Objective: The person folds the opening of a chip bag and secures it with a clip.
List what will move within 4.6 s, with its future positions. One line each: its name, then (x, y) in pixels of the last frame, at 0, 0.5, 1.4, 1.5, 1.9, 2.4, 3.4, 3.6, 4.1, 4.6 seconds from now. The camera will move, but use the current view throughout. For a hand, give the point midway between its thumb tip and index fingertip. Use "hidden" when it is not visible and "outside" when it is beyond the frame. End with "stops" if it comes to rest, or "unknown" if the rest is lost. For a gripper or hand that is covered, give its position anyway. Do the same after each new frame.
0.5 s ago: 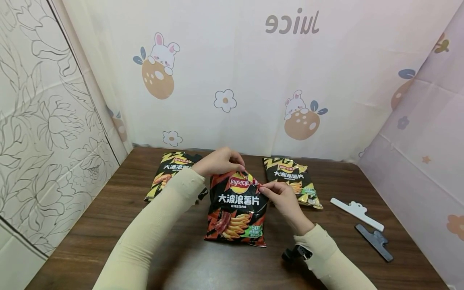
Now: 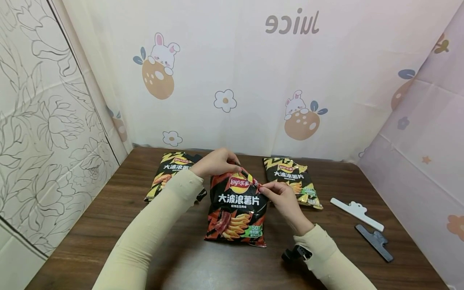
right hand: (267, 189) (268, 190) (292, 182) (299, 181) (330, 181) (359, 190) (374, 211) (375, 213) (377, 217) (381, 221)

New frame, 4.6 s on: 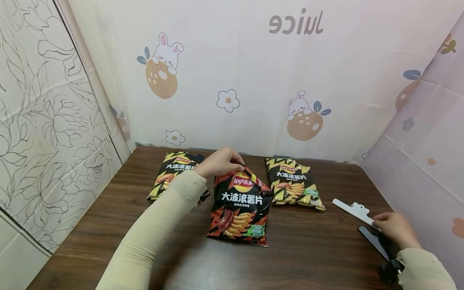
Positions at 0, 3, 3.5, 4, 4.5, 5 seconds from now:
black bag clip: (376, 241) (377, 242) (373, 237) (361, 222) (345, 207) (325, 192)
right hand: (384, 223) (390, 237) (386, 230) (377, 215) (360, 199) (340, 183)

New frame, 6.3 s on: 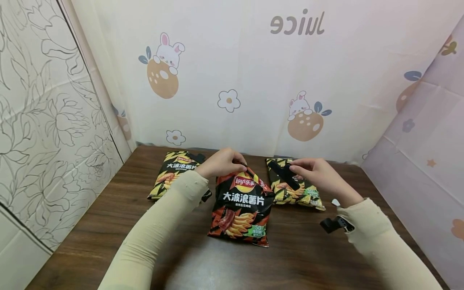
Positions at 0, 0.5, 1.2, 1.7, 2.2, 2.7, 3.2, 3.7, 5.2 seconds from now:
black bag clip: (285, 173) (271, 175) (266, 176) (266, 175) (266, 176) (265, 177) stops
left hand: (254, 169) (254, 169) (255, 170) (255, 170) (255, 170) (255, 169) (255, 169) (255, 169) (235, 161)
right hand: (298, 166) (284, 168) (279, 170) (279, 169) (279, 172) (279, 173) (276, 174) stops

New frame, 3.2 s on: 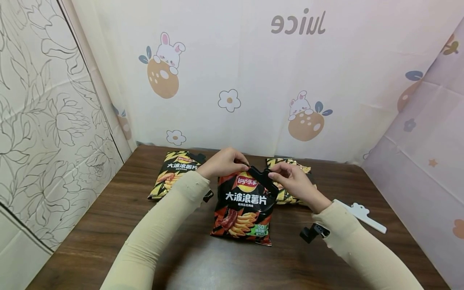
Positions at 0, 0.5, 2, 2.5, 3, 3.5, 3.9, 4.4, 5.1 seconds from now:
left hand: (255, 169) (256, 169) (236, 161) (231, 170) (238, 185) stops
right hand: (276, 174) (275, 174) (274, 173) (276, 170) (275, 168) (275, 167) (278, 167) (280, 178) (271, 196)

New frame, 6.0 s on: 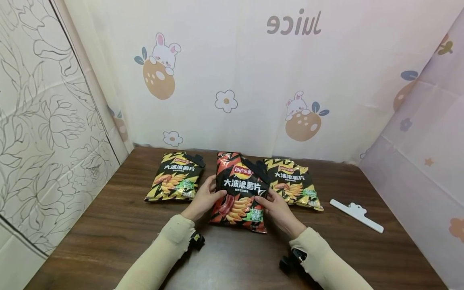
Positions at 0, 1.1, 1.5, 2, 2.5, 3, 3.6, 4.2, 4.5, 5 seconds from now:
red and black chip bag: (241, 192) (239, 180) (240, 177) stops
black bag clip: (257, 168) (254, 159) (253, 157) (251, 157) (250, 159) (248, 161) stops
left hand: (230, 183) (228, 180) (228, 177) (227, 174) (227, 173) (226, 174) (227, 174) (229, 169) (237, 166) (260, 170)
right hand: (264, 191) (261, 179) (262, 176) (263, 173) (263, 175) (262, 176) (260, 178) (265, 173) (273, 166) (301, 161)

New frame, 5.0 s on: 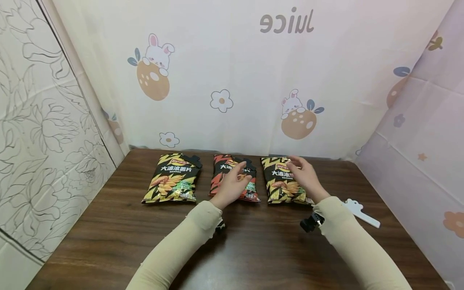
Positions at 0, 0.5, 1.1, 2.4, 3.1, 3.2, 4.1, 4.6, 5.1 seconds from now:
yellow and black chip bag: (288, 180) (288, 180) (288, 180) (290, 180) (293, 181) (293, 181) (294, 185) (294, 188) (290, 189)
left hand: (257, 169) (276, 177) (287, 183) (285, 183) (283, 184) (283, 185) (281, 188) (282, 192) (277, 189)
right hand: (297, 159) (318, 166) (319, 176) unknown

